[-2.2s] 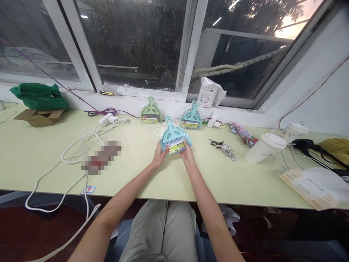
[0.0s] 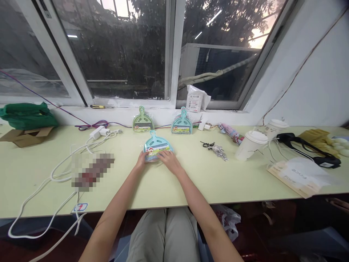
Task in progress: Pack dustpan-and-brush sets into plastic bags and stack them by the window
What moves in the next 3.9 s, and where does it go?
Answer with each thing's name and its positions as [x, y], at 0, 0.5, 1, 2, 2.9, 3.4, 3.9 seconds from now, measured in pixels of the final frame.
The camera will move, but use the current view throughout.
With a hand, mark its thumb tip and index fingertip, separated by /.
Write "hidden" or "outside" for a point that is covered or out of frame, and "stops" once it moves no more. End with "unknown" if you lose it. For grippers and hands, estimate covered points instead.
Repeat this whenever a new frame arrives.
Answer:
bagged blue dustpan-and-brush set: [156, 146] [154, 148] [151, 152] [154, 154] [156, 155] [162, 153] [161, 147]
left hand: [150, 151]/[149, 149] [148, 150]/[146, 149] [145, 152]/[146, 149] [146, 156]/[150, 154] [149, 158]/[152, 154] [152, 155]/[156, 154] unknown
right hand: [164, 158]/[158, 155] [162, 160]/[161, 159] [169, 158]/[165, 153] [169, 159]/[171, 147] [169, 153]/[167, 154] [173, 155]/[174, 146] [169, 156]/[177, 143]

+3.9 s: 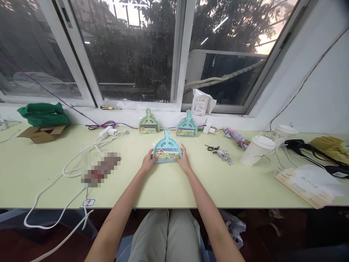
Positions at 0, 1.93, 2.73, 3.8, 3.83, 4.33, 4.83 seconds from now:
bagged blue dustpan-and-brush set: [167, 148] [187, 127] stops
green dustpan: [148, 123] [148, 123] [148, 123] [164, 153] [166, 152] [166, 147] [168, 151]
green brush with grey bristles: [148, 126] [148, 126] [148, 126] [164, 153] [166, 153] [167, 146] [169, 151]
colourful printed label card: [148, 130] [148, 130] [148, 130] [162, 159] [163, 159] [169, 152] [172, 154]
clear plastic bag: [148, 122] [148, 122] [148, 122] [165, 152] [166, 151] [166, 146] [166, 150]
right hand: [174, 158]/[181, 145] [188, 139]/[190, 130] [188, 134]/[191, 125] [170, 159]/[165, 156] [170, 160]/[166, 157] [173, 152]/[174, 153] [175, 154]/[177, 150]

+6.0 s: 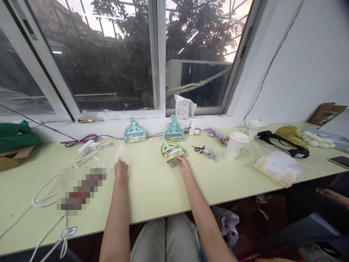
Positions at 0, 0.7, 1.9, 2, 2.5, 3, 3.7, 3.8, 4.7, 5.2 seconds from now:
green dustpan: [171, 151] [156, 159] [149, 165] [149, 166] [149, 170] [167, 168] [167, 165] [167, 164] [149, 157] [150, 159]
green brush with grey bristles: [172, 151] [156, 159] [175, 166] [176, 166] [176, 169] [169, 169] [169, 164] [168, 164] [152, 158] [152, 159]
colourful printed label card: [174, 154] [159, 162] [198, 154] [198, 154] [198, 154] [198, 154] [198, 154] [198, 154] [170, 158] [172, 151]
left hand: [119, 156]/[122, 156] [149, 158]/[150, 157] unknown
right hand: [175, 156]/[178, 154] [162, 162]/[163, 158] [177, 151]/[174, 157] [178, 152]/[176, 157] [174, 162]/[177, 160] [163, 164]/[162, 164] [160, 165]/[159, 165] [161, 165]/[160, 164] [171, 159]/[170, 158] [171, 154]/[171, 151]

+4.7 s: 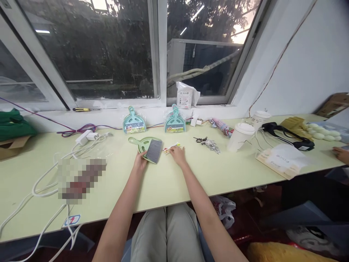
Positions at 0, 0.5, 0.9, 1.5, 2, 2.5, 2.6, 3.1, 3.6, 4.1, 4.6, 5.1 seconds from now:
green dustpan: [149, 148] [150, 150] [150, 150] [155, 150] [156, 150] [156, 150] [156, 151] [161, 149] [161, 148] [162, 148] [160, 151] [160, 153]
green brush with grey bristles: [152, 149] [152, 151] [152, 148] [156, 149] [157, 149] [157, 149] [157, 150] [162, 148] [161, 147] [162, 147] [160, 150] [160, 152]
colourful printed label card: [171, 149] [173, 143] [155, 152] [158, 151] [160, 152] [159, 152] [159, 153] [165, 151] [165, 150] [166, 151] [164, 153] [163, 154]
left hand: [148, 151]/[144, 146] [147, 152]/[145, 148] [152, 152]/[148, 147] [157, 156]/[152, 148] [157, 157]/[153, 149] [157, 158]/[153, 150] [157, 158]/[153, 150] [143, 150]/[138, 146] [125, 159]/[124, 155] [138, 159]/[145, 158] [139, 158]/[141, 157] [133, 157]/[136, 149]
right hand: [171, 150]/[171, 149] [172, 145]/[172, 142] [154, 158]/[154, 149] [160, 152]/[162, 147] [162, 155]/[163, 149] [161, 154]/[163, 150] [162, 154]/[164, 150] [166, 152]/[168, 148] [166, 151]/[168, 147] [167, 151]/[169, 146] [166, 152]/[167, 148] [166, 154]/[166, 151]

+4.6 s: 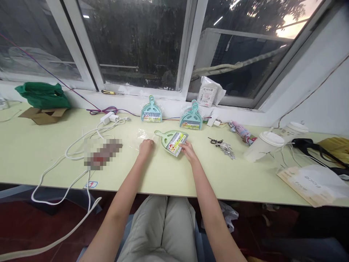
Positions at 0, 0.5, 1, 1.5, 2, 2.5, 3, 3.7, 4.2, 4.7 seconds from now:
green dustpan: [173, 142] [173, 144] [168, 144] [169, 137] [171, 138] [171, 137] [172, 135] [175, 133] [171, 134] [165, 139]
green brush with grey bristles: [173, 141] [173, 143] [168, 142] [171, 136] [172, 137] [172, 135] [173, 135] [176, 132] [172, 134] [165, 139]
colourful printed label card: [177, 144] [177, 145] [172, 145] [173, 141] [174, 141] [175, 141] [176, 140] [178, 137] [174, 139] [165, 142]
clear plastic bag: [143, 138] [141, 138] [155, 135] [155, 129] [160, 132] [163, 132] [170, 132] [174, 133] [171, 135] [165, 141]
left hand: [152, 145]/[154, 144] [147, 143]/[151, 136] [160, 142]/[163, 136] [155, 134]/[154, 130] [167, 141]/[166, 136] [166, 139]/[169, 139] [170, 142]/[171, 138] [170, 141]/[172, 136] [168, 141]/[166, 137] [160, 141]/[161, 138]
right hand: [179, 145]/[180, 141] [178, 147]/[178, 144] [171, 146]/[173, 144] [173, 143]/[175, 142] [173, 142]/[176, 141] [175, 141]/[177, 140] [176, 141]/[178, 139] [178, 140]/[180, 138] [177, 139]/[177, 140] [176, 152]/[176, 138]

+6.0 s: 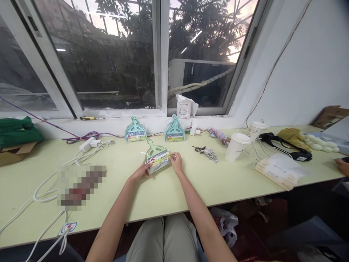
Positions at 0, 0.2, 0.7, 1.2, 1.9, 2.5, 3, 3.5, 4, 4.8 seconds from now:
green dustpan: [157, 156] [158, 158] [159, 151] [175, 140] [175, 133] stops
green brush with grey bristles: [158, 156] [159, 158] [159, 152] [175, 142] [175, 136] stops
colourful printed label card: [159, 162] [160, 163] [159, 157] [175, 145] [174, 139] stops
clear plastic bag: [157, 156] [158, 158] [159, 151] [175, 140] [175, 133] stops
bagged blue dustpan-and-brush set: [135, 131] [135, 131] [135, 131] [135, 131] [135, 131] [135, 131] [135, 131] [134, 132] [137, 132] [148, 152]
left hand: [153, 164]/[153, 160] [153, 163]/[150, 157] [150, 159]/[146, 154] [164, 146]/[165, 146] [166, 140]/[165, 137] [168, 141]/[163, 135] [149, 147]/[146, 142] [129, 137]/[124, 137] [132, 138]/[130, 137] [150, 158]/[144, 156]
right hand: [170, 157]/[171, 155] [170, 158]/[171, 153] [171, 156]/[173, 153] [184, 146]/[184, 143] [183, 139]/[186, 131] [183, 138]/[187, 130] [167, 159]/[162, 158] [157, 166]/[154, 161] [158, 165]/[155, 163] [159, 156]/[156, 158]

